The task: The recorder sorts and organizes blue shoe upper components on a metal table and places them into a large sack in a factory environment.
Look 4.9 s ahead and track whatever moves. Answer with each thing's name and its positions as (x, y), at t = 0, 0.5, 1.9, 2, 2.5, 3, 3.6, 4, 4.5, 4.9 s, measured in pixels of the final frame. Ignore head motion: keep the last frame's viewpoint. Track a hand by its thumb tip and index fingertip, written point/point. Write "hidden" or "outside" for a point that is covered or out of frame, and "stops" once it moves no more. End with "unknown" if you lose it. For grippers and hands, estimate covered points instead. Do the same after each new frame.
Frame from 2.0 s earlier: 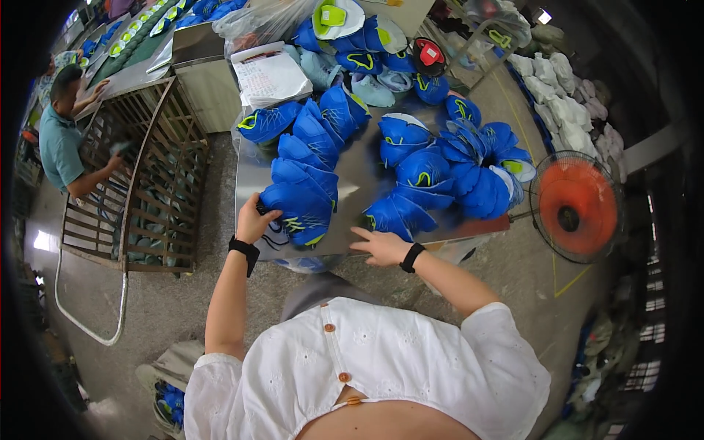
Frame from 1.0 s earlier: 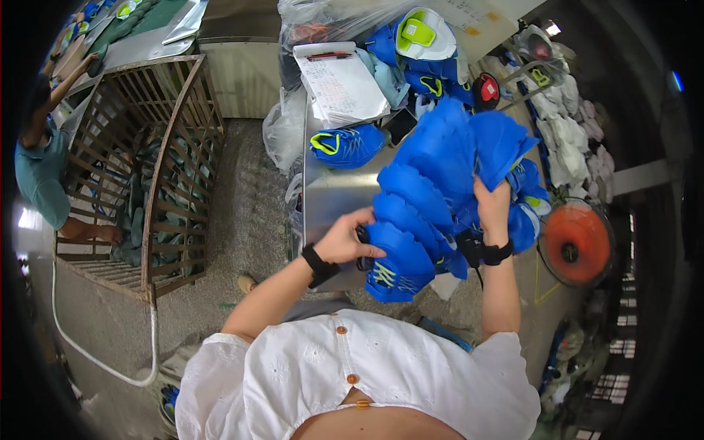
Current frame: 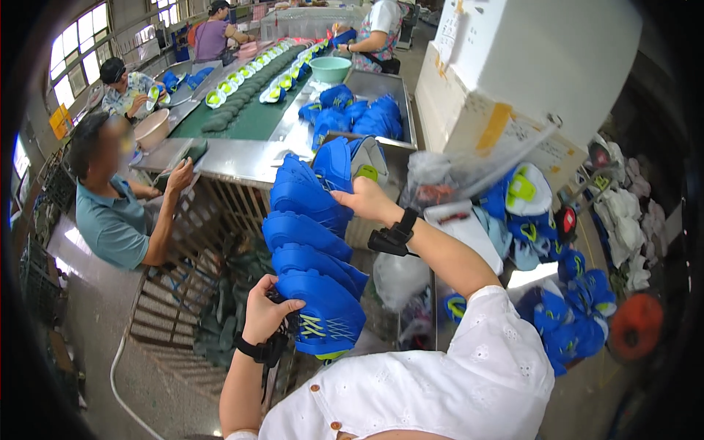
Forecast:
stack of blue shoe uppers: (313, 242) (365, 57) (350, 112) stops
strung bundle of blue shoe uppers: (556, 319) (556, 319) (556, 319) (556, 319) (556, 319) (556, 319) (556, 319) (556, 319) (557, 346) (550, 346)
black cord: (288, 313) (332, 101) (418, 299) (424, 312) (424, 315) (475, 148) (450, 180) hidden hidden hidden
black cord: hidden hidden hidden hidden (512, 387) (512, 387) (512, 387) (513, 391) (514, 396) (509, 409)
left hand: (304, 302)/(288, 287) (343, 101)/(332, 93) (425, 303)/(423, 296) (427, 322)/(428, 308) (426, 320)/(431, 305) (476, 153)/(472, 141) (456, 178)/(453, 175) (419, 140)/(415, 142) (532, 290)/(538, 281) (549, 315)/(550, 302)
right hand: (334, 193)/(351, 198) (387, 51)/(388, 49) (510, 305)/(522, 299) (500, 330)/(512, 335) (477, 315)/(472, 314) (485, 338)/(481, 336) (478, 399)/(477, 396) (487, 376)/(487, 374) (511, 381)/(512, 383) (496, 407)/(490, 406)

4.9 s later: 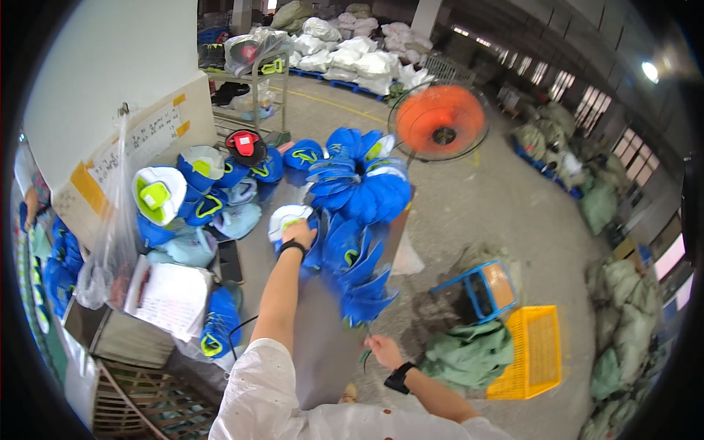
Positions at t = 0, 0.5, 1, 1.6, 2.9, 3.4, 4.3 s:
strung bundle of blue shoe uppers: (343, 253) (369, 335) (409, 426) hidden hidden hidden hidden
left hand: (313, 230)/(302, 220) (351, 351)/(347, 353) outside outside unknown
right hand: (371, 341)/(368, 344) (418, 334)/(414, 338) (447, 333)/(443, 339) outside unknown

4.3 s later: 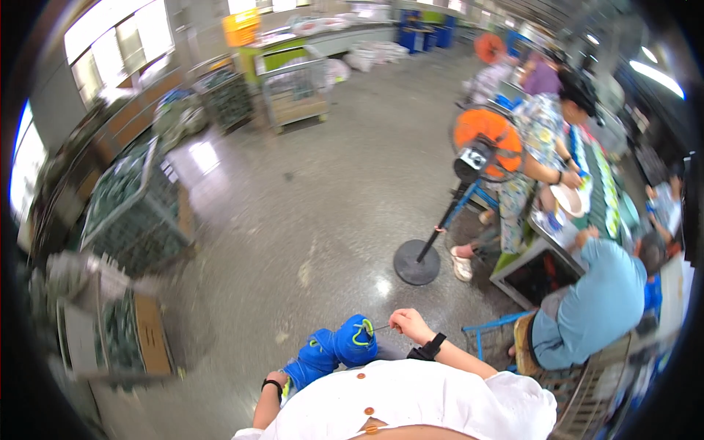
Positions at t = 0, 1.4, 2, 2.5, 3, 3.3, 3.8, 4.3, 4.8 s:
strung bundle of blue shoe uppers: (324, 352) (399, 91) (517, 89) (524, 112) (524, 112) (524, 112) (524, 112) hidden hidden
black cord: (381, 328) (417, 113) hidden hidden (378, 148) (395, 135) (330, 194) (327, 300) (454, 406)
left hand: (288, 378)/(283, 378) (379, 97)/(379, 98) (508, 82)/(508, 86) (508, 104)/(510, 103) (412, 141)/(411, 148) (388, 137)/(386, 142) (356, 188)/(359, 194) (354, 287)/(354, 287) (490, 396)/(484, 400)
right hand: (394, 321)/(391, 328) (421, 106)/(418, 114) (499, 99)/(499, 102) (476, 113)/(475, 117) (354, 134)/(349, 135) (398, 126)/(397, 129) (303, 192)/(303, 187) (303, 312)/(300, 320) (424, 410)/(419, 402)

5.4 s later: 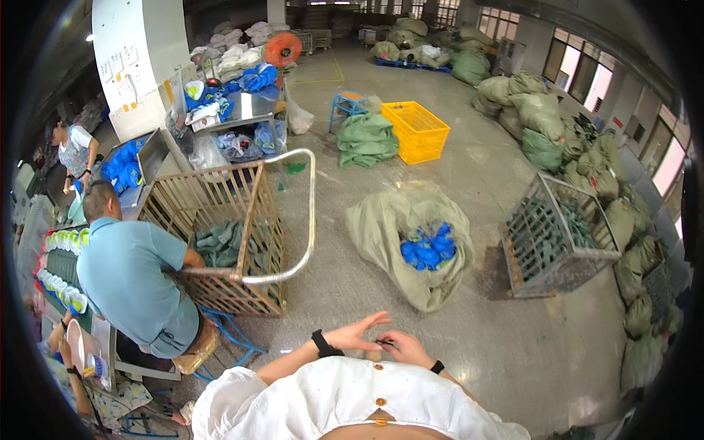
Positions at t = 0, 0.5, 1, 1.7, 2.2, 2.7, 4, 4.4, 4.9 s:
ring-shaped bundle of blue shoe uppers: (257, 77) (257, 77) (257, 77) (257, 77) (257, 77) (257, 77) (261, 60) (251, 89) (246, 99)
black cord: (385, 343) (322, 213) (308, 172) (329, 122) (325, 104) (283, 110) (266, 122) stops
left hand: (378, 350)/(387, 312) (312, 223)/(316, 225) (300, 161)/(300, 160) (335, 119)/(328, 125) (329, 103)/(328, 109) (284, 108)/(284, 111) (265, 121)/(265, 122) stops
right hand: (385, 346)/(383, 339) (335, 206)/(330, 200) (320, 188)/(322, 193) (330, 124)/(331, 127) (329, 98)/(327, 102) (313, 106)/(311, 109) (252, 45)/(249, 44) (249, 61)/(245, 58) (256, 96)/(251, 99)

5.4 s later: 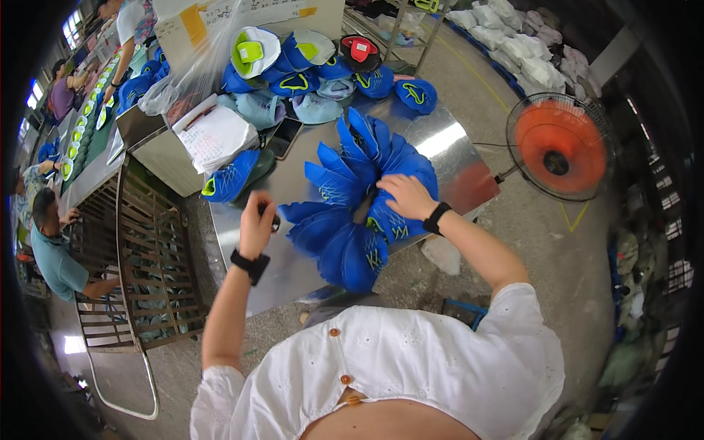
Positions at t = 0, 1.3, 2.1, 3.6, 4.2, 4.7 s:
ring-shaped bundle of blue shoe uppers: (357, 203) (359, 201) (363, 192) (350, 203) (361, 183) (353, 191)
black cord: (271, 218) hidden (351, 167) (303, 120) hidden hidden
black cord: hidden hidden hidden hidden (402, 110) (460, 108)
left hand: (272, 202)/(272, 203) (295, 175)/(295, 172) (354, 158)/(350, 170) (302, 121)/(301, 116) (402, 143)/(398, 132) (397, 143)/(391, 133)
right hand: (391, 203)/(382, 184) (375, 152)/(372, 153) (385, 147)/(380, 150) (371, 110)/(377, 116) (394, 100)/(395, 113) (518, 112)/(511, 108)

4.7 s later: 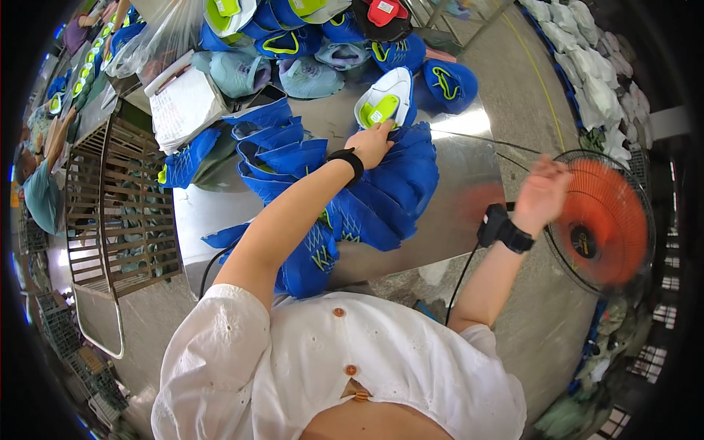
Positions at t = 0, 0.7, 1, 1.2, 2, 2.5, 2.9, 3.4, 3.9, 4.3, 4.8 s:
ring-shaped bundle of blue shoe uppers: (324, 192) (259, 219) (244, 222) (243, 212) (261, 205) (248, 204) (155, 238) (103, 242) (85, 138) (85, 47) (135, 5)
short stack of blue shoe uppers: hidden (389, 176) (400, 164) stops
black cord: (489, 141) (317, 251) (322, 269) (322, 269) (322, 269) (322, 269) hidden hidden hidden hidden hidden
left hand: (393, 148)/(391, 130) (264, 290)/(264, 281) (244, 283)/(239, 271) (237, 269)/(195, 248) (238, 261)/(217, 231) (240, 257)/(231, 233) (164, 285)/(153, 244) (130, 290)/(116, 268) (96, 185)/(89, 178) (101, 82)/(95, 71) (134, 25)/(131, 22)
right hand: (571, 177)/(563, 166) (332, 246)/(335, 243) (359, 269)/(354, 257) (301, 229)/(279, 189) (303, 163)/(304, 135) (254, 187)/(259, 159) (159, 243)/(161, 219) (99, 246)/(92, 224) (79, 159)/(76, 145) (75, 52)/(73, 40) outside

